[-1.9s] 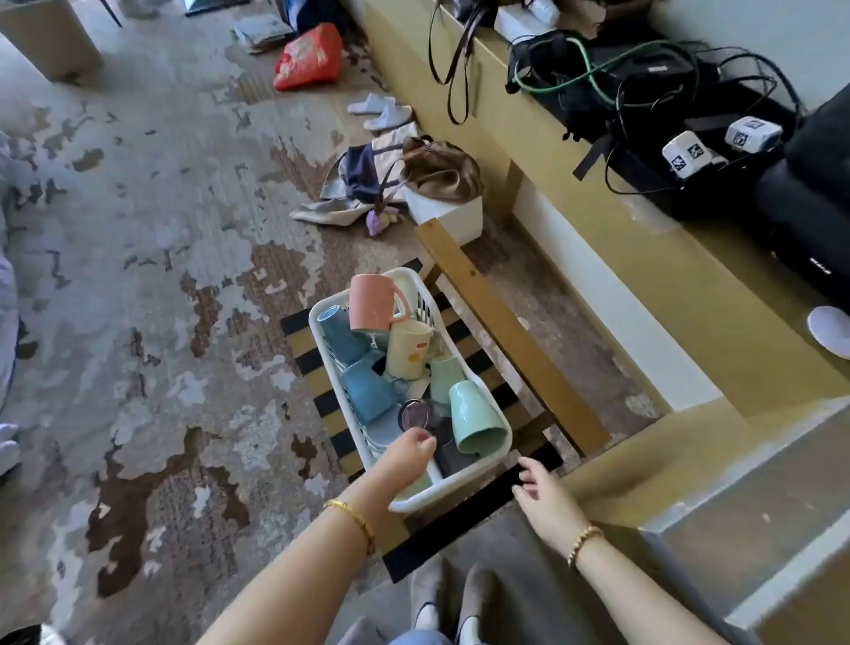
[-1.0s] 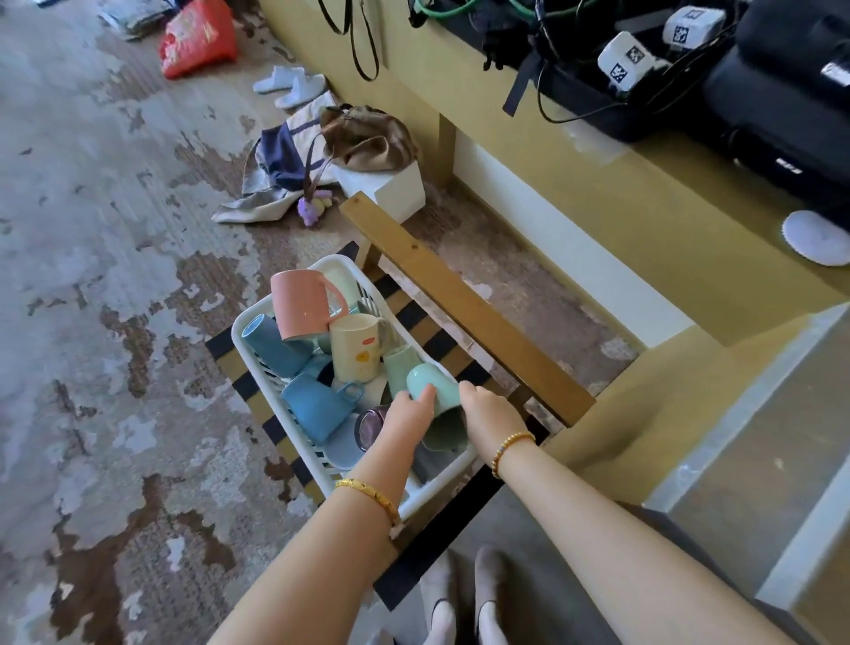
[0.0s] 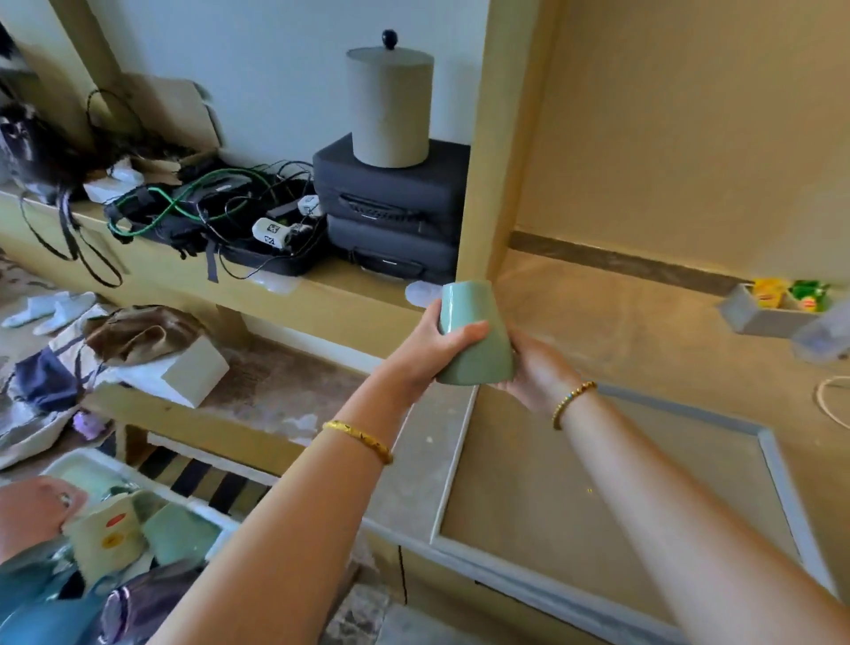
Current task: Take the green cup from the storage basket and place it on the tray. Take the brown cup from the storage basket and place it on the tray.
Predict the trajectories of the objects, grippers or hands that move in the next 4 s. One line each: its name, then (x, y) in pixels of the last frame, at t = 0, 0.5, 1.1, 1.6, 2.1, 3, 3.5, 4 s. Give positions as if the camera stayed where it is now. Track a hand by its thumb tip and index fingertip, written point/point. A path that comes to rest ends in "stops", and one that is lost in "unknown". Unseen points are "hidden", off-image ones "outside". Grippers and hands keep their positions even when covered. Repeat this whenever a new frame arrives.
mint green cup: (474, 335) (514, 361) (534, 365) (515, 360) (515, 362) (518, 337) stops
brown translucent cup: (146, 606) (146, 606) (146, 606) (146, 606) (146, 606) (146, 606) (139, 590) (130, 603)
left hand: (493, 327)/(474, 304) (536, 361)/(508, 338) (569, 386)/(544, 338) (540, 369)/(520, 330) (512, 394)/(492, 349) (124, 611)/(118, 578) (151, 616)/(118, 571) (89, 639)/(80, 591)
right hand: (490, 322)/(468, 327) (559, 376)/(542, 367) (576, 394)/(575, 383) (549, 389)/(567, 407) (552, 406)/(560, 390) (162, 605)/(167, 570) (148, 628)/(156, 558) outside/(123, 557)

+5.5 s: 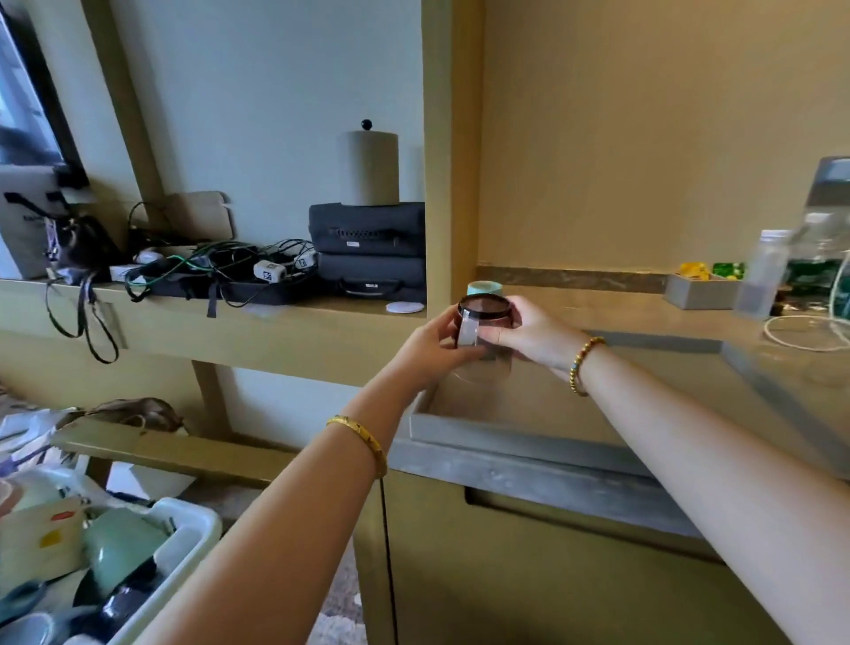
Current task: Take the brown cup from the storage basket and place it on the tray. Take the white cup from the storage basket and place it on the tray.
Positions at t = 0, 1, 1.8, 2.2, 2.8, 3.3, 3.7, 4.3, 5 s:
white mug with yellow print: (40, 541) (40, 541) (40, 541) (40, 541) (40, 541) (40, 541) (40, 541) (41, 530) (56, 525)
left hand: (488, 350)/(480, 307) (478, 353)/(470, 314) (355, 340)/(358, 320) (104, 471)/(118, 456) outside/(38, 603) (41, 633)/(59, 610) (94, 559)/(87, 548) (79, 524)/(6, 543) (89, 516)/(11, 541)
right hand: (473, 330)/(480, 304) (482, 361)/(478, 335) (414, 340)/(396, 304) (190, 464)/(176, 450) (106, 607)/(114, 587) (134, 616)/(128, 588) (129, 549)/(148, 529) (113, 545)/(107, 528) (120, 524)/(112, 490)

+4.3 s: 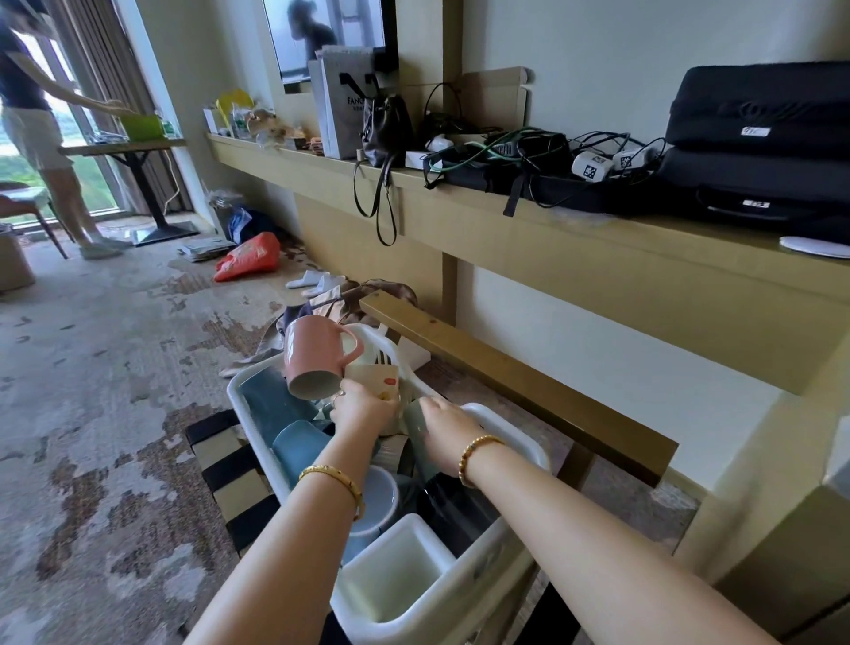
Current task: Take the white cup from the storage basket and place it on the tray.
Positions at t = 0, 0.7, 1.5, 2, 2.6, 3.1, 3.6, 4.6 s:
white mug with yellow print: (373, 387) (381, 387) (370, 381) (469, 345) outside hidden outside outside
left hand: (402, 395)/(349, 387) (408, 390)/(351, 386) (395, 377)/(345, 385) (480, 302)/(438, 335) outside unknown
right hand: (431, 431)/(422, 409) (438, 413)/(429, 375) (440, 412)/(434, 365) (529, 386)/(532, 339) outside unknown

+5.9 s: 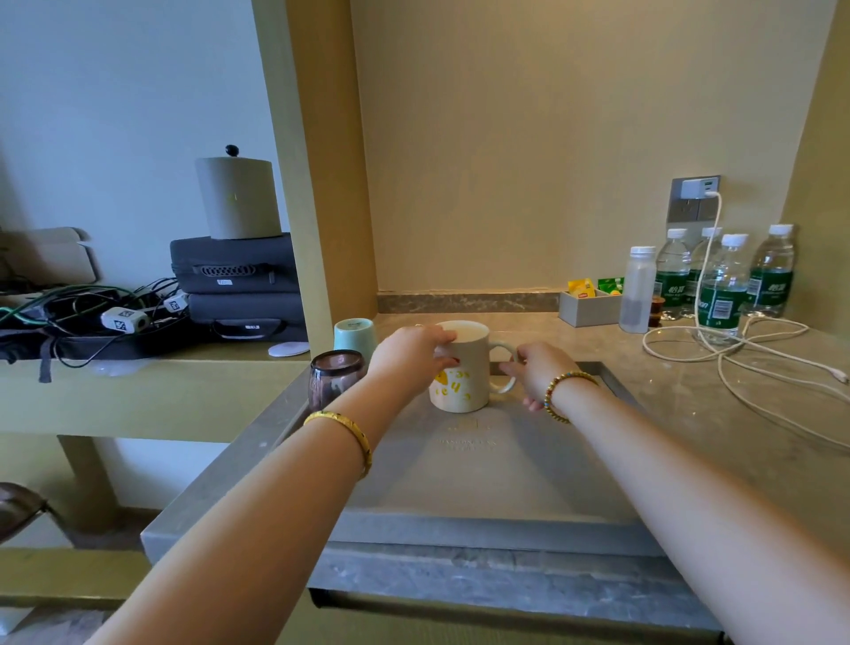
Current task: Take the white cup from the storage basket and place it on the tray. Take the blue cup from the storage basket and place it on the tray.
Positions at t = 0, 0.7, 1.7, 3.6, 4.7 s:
white mug with yellow print: (460, 367) (439, 362) stops
left hand: (453, 355)/(452, 325) (432, 344)/(428, 322) (251, 331)/(269, 335) outside outside
right hand: (501, 362)/(505, 370) (488, 363)/(486, 365) (318, 330)/(322, 344) outside outside

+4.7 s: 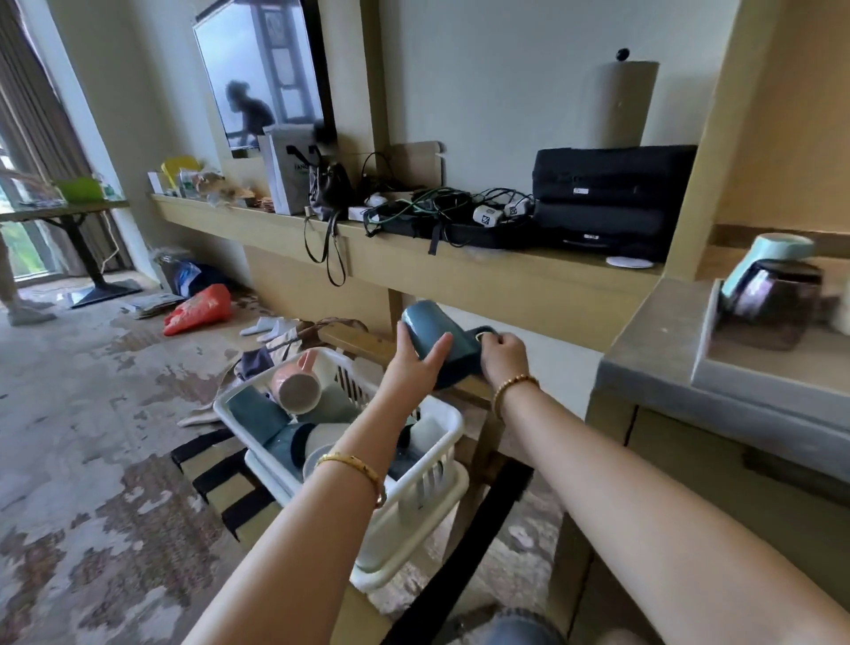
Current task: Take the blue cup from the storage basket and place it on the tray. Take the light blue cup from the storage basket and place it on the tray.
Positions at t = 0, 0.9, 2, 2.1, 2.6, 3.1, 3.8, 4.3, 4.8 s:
blue tapered cup: (442, 342) outside outside outside outside outside stops
left hand: (450, 334)/(405, 316) outside outside outside outside outside outside (582, 264)/(581, 272) (356, 437)/(339, 421)
right hand: (485, 337)/(475, 343) outside outside outside outside outside outside (729, 284)/(712, 262) (404, 429)/(397, 411)

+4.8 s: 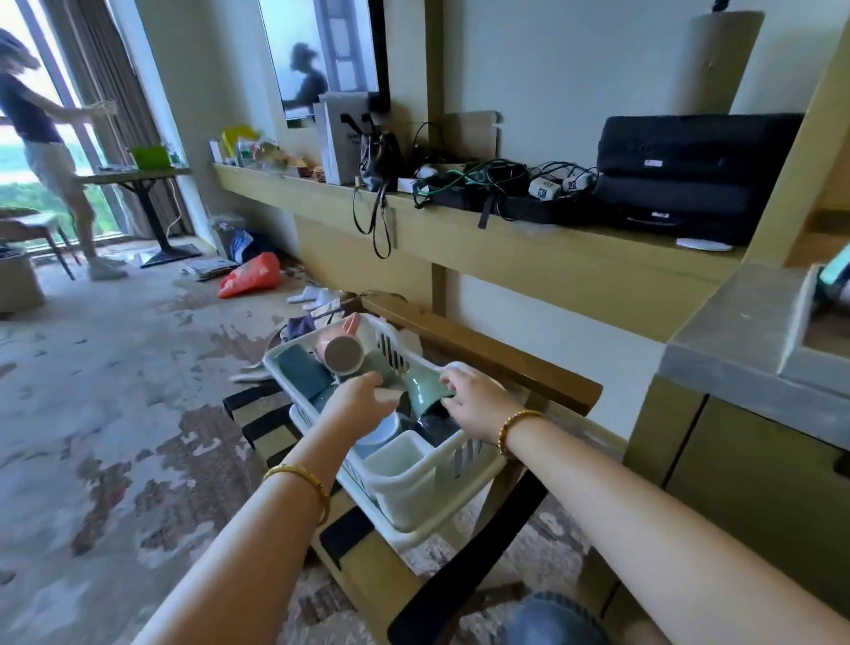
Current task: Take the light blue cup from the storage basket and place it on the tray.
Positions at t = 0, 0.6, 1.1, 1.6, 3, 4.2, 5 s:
light blue cartoon mug: (380, 432) (378, 426) (377, 428) (364, 384) outside outside outside
left hand: (395, 400)/(380, 383) (391, 437)/(370, 391) (398, 436)/(369, 397) (377, 398)/(365, 332) outside outside outside
right hand: (445, 396)/(438, 377) (411, 416)/(404, 417) (390, 412)/(391, 414) (397, 380)/(390, 369) outside outside outside

